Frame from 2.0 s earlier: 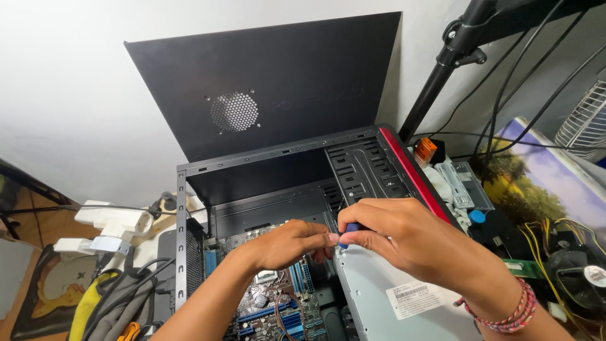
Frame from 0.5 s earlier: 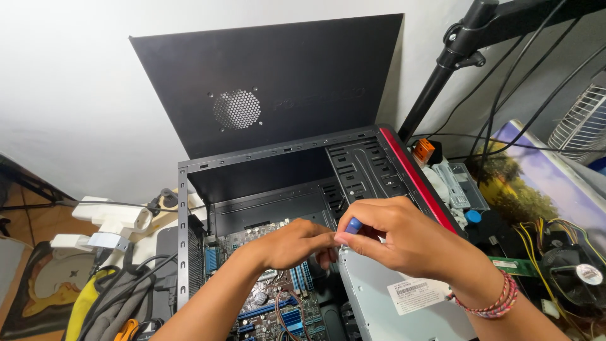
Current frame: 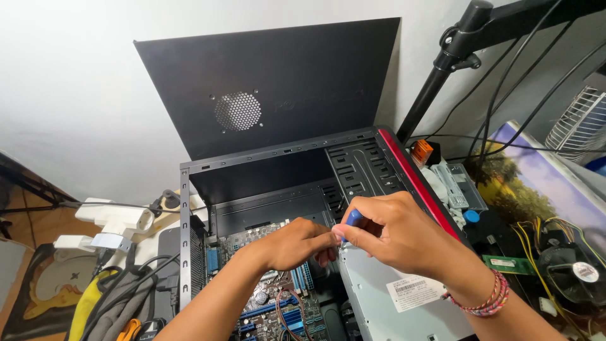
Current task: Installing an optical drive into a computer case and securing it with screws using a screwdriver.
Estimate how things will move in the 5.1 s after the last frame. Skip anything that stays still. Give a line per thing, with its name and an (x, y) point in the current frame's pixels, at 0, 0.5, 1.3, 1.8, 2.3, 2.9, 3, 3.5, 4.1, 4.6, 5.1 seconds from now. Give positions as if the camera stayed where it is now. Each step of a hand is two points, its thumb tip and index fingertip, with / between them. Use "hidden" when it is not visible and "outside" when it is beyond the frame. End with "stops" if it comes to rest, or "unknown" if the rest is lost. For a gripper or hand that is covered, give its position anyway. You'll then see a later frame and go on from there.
small blue screwdriver: (351, 222) (356, 225) (355, 230) (358, 221) (393, 165) (407, 154) (406, 153) (415, 148) (480, 150) (458, 167) (458, 165)
left hand: (337, 236)/(328, 260) (338, 237)/(329, 261) (342, 237)/(329, 259) (338, 234)/(326, 259) (340, 231)/(338, 233) (342, 236)/(347, 210) (344, 239)/(350, 224) (347, 236)/(347, 222) (338, 239)/(337, 223) (327, 247)/(324, 235) (333, 248)/(330, 238)
right hand: (339, 232)/(349, 231) (340, 238)/(346, 219) (338, 241)/(351, 231) (347, 228)/(356, 220) (378, 165)/(390, 166) (394, 146)/(407, 160) (395, 147)/(406, 161) (405, 141)/(412, 153) (471, 152)/(477, 150) (467, 167)/(466, 159) (465, 167)/(464, 158)

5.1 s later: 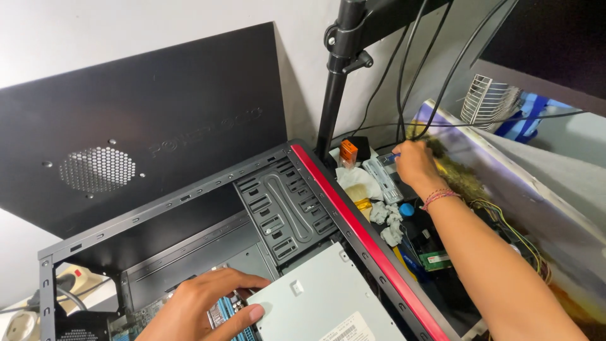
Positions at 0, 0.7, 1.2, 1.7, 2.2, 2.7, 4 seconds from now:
small blue screwdriver: (389, 158) (393, 160) (399, 155) (388, 153) (342, 207) (302, 273) (272, 310)
small silver screw: hidden hidden hidden (369, 155) (314, 211) (271, 274) (254, 291)
left hand: (261, 310)/(261, 290) (260, 305)/(266, 283) (255, 304)/(262, 272) (249, 288)/(251, 261) (248, 285)/(251, 259) (254, 289)/(261, 253) (257, 282)/(263, 277)
right hand: (396, 159)/(394, 150) (397, 161)/(395, 152) (403, 156)/(400, 147) (392, 157)/(389, 141) (357, 217)/(348, 191) (321, 287)/(310, 258) (295, 327)/(281, 297)

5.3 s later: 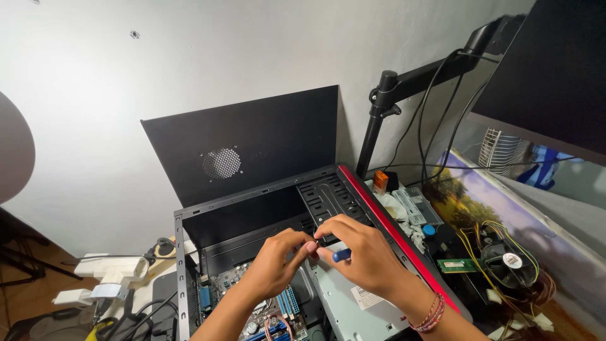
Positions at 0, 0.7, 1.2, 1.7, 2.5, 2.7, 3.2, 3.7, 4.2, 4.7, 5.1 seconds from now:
small blue screwdriver: (339, 256) (354, 243) (404, 229) (402, 230) (402, 239) (396, 241) (394, 244) (395, 249) stops
small silver screw: (316, 245) (323, 235) (375, 217) hidden hidden hidden hidden hidden hidden hidden hidden
left hand: (315, 244)/(312, 253) (313, 245)/(314, 242) (319, 248)/(318, 240) (357, 270)/(355, 233) (367, 281)/(365, 248) stops
right hand: (320, 254)/(319, 234) (333, 240)/(328, 232) (382, 225)/(379, 217) (384, 224)/(385, 218) (380, 237)/(381, 231) (378, 238)/(377, 231) (379, 242)/(377, 234) (390, 251)/(378, 236) stops

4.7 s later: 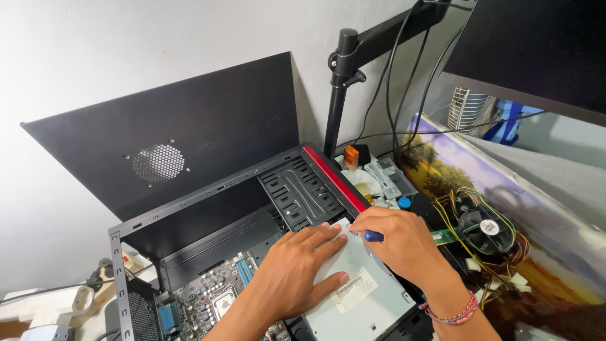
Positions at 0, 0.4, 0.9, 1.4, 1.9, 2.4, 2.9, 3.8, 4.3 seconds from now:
small blue screwdriver: (372, 237) (371, 236) (372, 235) (408, 193) (374, 201) (358, 201) (360, 200) (357, 204) (358, 205)
right hand: (367, 236)/(354, 226) (363, 235)/(353, 224) (366, 235)/(356, 223) (385, 177)/(368, 190) (355, 201)/(358, 195) (350, 216)/(353, 211) (351, 217)/(356, 208) (349, 220)/(356, 209) (346, 221)/(352, 193)

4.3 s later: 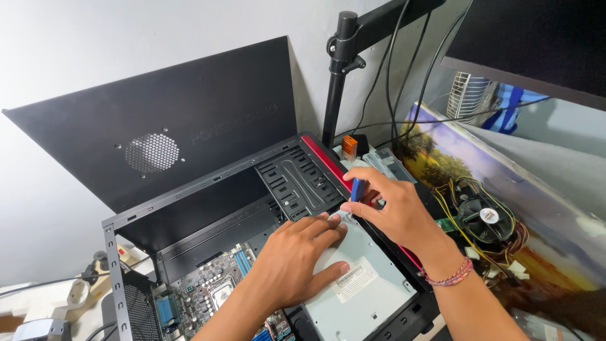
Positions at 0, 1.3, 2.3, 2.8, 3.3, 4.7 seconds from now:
right hand: (344, 209)/(350, 180) (347, 198)/(352, 182) (354, 198)/(344, 170) (356, 196)/(343, 169) (357, 195)/(347, 176) (351, 196)/(352, 183)

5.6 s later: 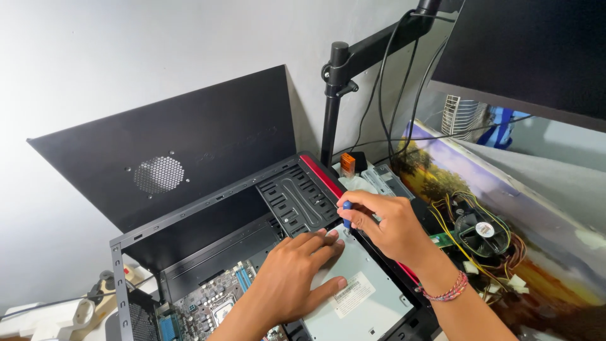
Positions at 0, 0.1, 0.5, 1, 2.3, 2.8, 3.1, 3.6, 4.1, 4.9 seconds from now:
small blue screwdriver: (347, 215) (348, 213) (348, 212) (348, 211) (397, 178) (411, 172) (397, 169) stops
left hand: (344, 283)/(338, 246) (343, 282)/(338, 246) (344, 282)/(339, 245) (344, 280)/(338, 242) (328, 268)/(322, 237) (307, 254)/(304, 229) (296, 246)/(295, 234) (301, 248)/(298, 238) stops
right hand: (343, 214)/(345, 202) (344, 212)/(346, 201) (343, 212)/(346, 202) (342, 210)/(347, 205) (413, 162)/(410, 161) (417, 170)/(420, 166) (401, 167)/(402, 163) (391, 170)/(396, 164) stops

